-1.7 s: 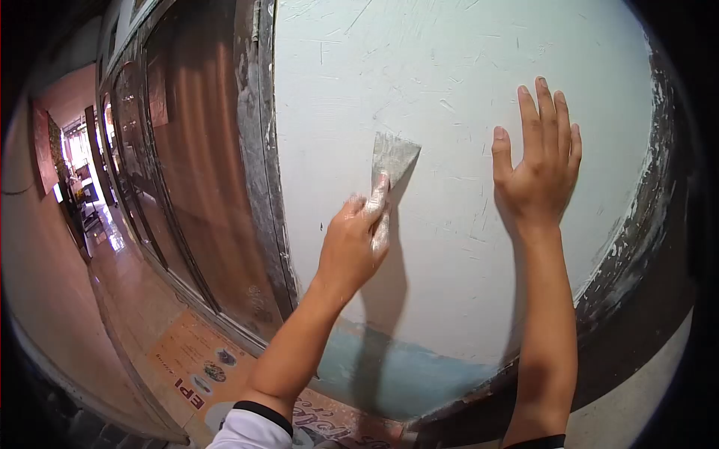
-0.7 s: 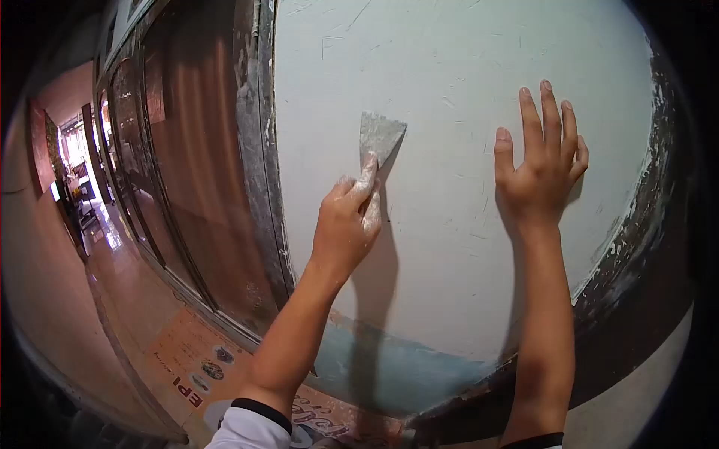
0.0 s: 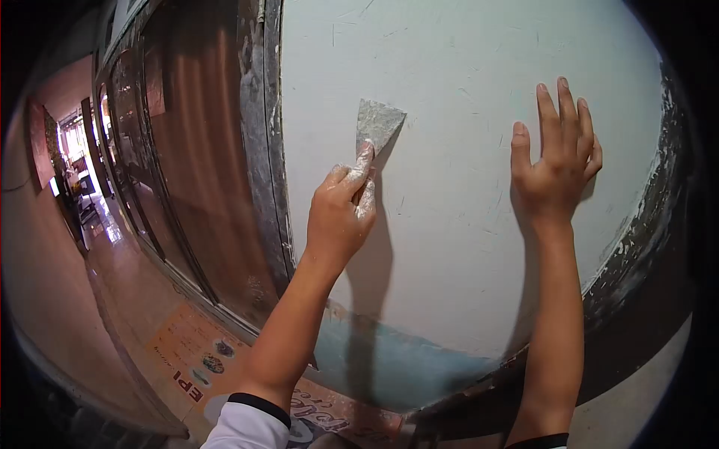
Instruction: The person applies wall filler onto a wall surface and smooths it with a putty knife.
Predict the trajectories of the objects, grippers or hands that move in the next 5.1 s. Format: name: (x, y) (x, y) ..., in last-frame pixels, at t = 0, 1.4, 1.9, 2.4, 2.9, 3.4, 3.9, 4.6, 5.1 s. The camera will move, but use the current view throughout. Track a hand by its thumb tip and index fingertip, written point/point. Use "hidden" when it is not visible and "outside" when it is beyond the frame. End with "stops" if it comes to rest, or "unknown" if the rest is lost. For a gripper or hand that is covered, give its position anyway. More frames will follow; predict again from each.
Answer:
metal putty knife: (371, 141) (331, 197) (320, 186) (308, 190) (295, 174) (295, 156) (289, 150) (292, 138) (297, 88)
left hand: (364, 184)/(370, 147) (332, 225)/(330, 199) (323, 211)/(319, 185) (310, 212)/(308, 189) (297, 201)/(293, 177) (296, 183)/(292, 158) (288, 175)/(287, 150) (291, 164)/(288, 137) (293, 118)/(291, 93)

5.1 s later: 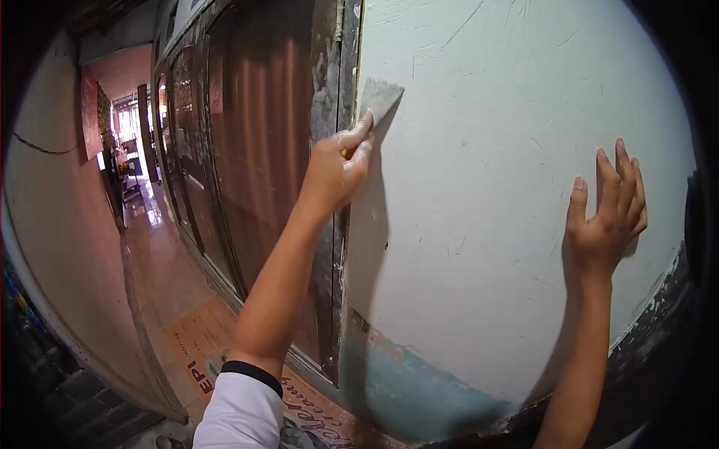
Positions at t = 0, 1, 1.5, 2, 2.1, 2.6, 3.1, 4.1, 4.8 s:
metal putty knife: (372, 114) (386, 73) (375, 262) (378, 274) (380, 264) (381, 267) (403, 238) (422, 258) (420, 293)
left hand: (366, 144)/(366, 118) (380, 109)/(382, 79) (371, 283)/(375, 258) (372, 293)/(378, 271) (370, 286)/(378, 263) (373, 291)/(379, 267) (390, 273)/(402, 240) (410, 292)/(422, 258) (403, 325)/(417, 293)

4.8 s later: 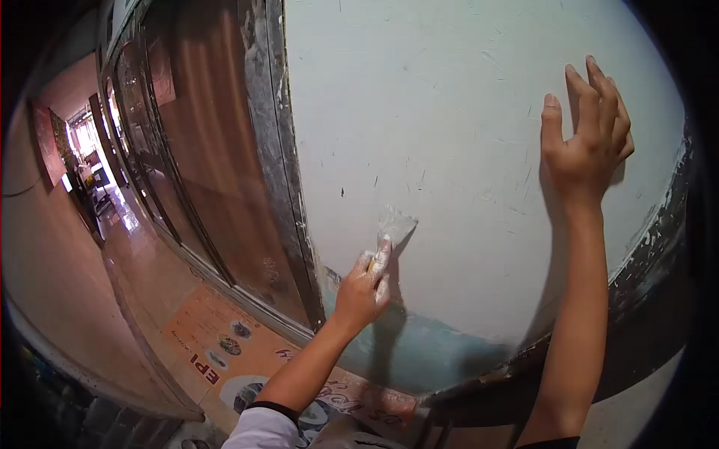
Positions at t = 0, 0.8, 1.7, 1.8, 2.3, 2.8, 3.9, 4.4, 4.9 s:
metal putty knife: (389, 239) (403, 225) (409, 215) (413, 183) (429, 155) (419, 134) (386, 124) (391, 103) (387, 74)
left hand: (378, 276)/(385, 240) (392, 268)/(400, 228) (393, 252)/(405, 214) (399, 232)/(412, 182) (415, 216)/(427, 157) (409, 193)/(418, 136) (374, 187)/(384, 124) (383, 164)/(389, 104) (378, 128)/(386, 71)

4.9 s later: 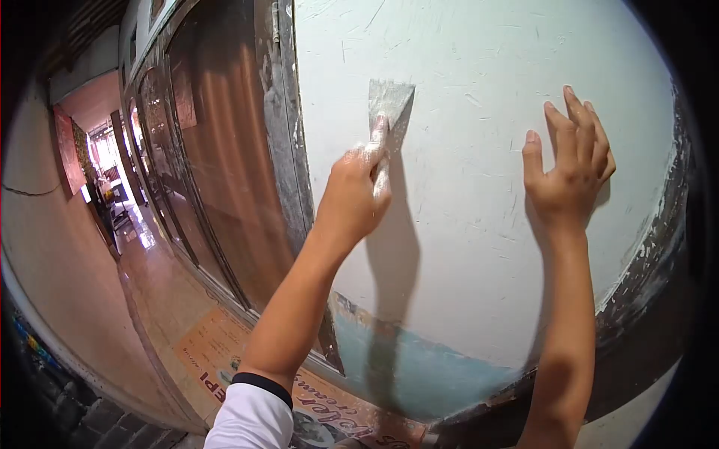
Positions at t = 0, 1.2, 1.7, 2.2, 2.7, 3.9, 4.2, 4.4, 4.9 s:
metal putty knife: (385, 120) (403, 100) (404, 103) (402, 103) (393, 99) (339, 214) (331, 215) (339, 226) (338, 242)
left hand: (379, 168)/(385, 118) (395, 153)/(399, 110) (389, 158)/(400, 125) (391, 157)/(397, 107) (387, 161)/(389, 102) (334, 255)/(334, 218) (333, 255)/(326, 214) (335, 271)/(334, 236) (341, 266)/(329, 235)
right hand: (539, 140)/(545, 110) (536, 139)/(545, 111) (538, 141)/(545, 112) (538, 140)/(547, 112) (539, 140)/(546, 114) (507, 150)/(513, 103) (479, 150)/(480, 100) (481, 151)/(480, 100) (481, 154)/(483, 106)

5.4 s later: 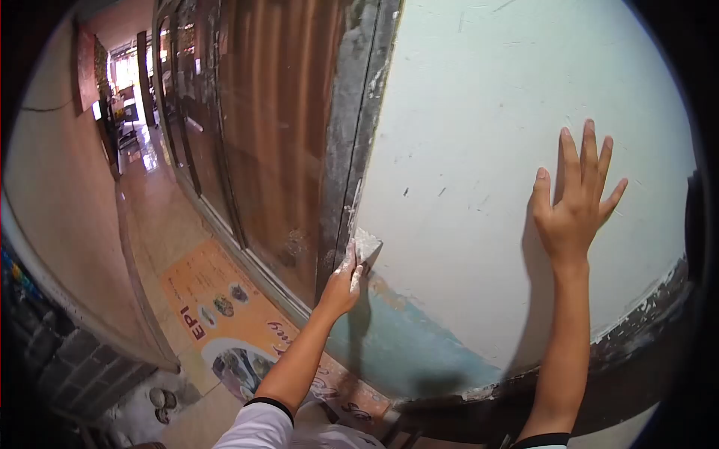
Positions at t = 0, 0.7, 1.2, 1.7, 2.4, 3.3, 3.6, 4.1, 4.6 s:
metal putty knife: (359, 250) (351, 270) (350, 268) (350, 269) (352, 269) (352, 265) (346, 268) (349, 260) (348, 256)
left hand: (359, 267)/(347, 240) (347, 272)/(346, 279) (348, 268)/(347, 269) (347, 269)/(345, 271) (349, 269)/(346, 271) (349, 264)/(348, 267) (344, 266)/(342, 270) (346, 259)/(343, 269) (345, 257)/(342, 264)
right hand: (549, 174)/(562, 130) (519, 144)/(515, 111) (519, 141)/(515, 112) unknown

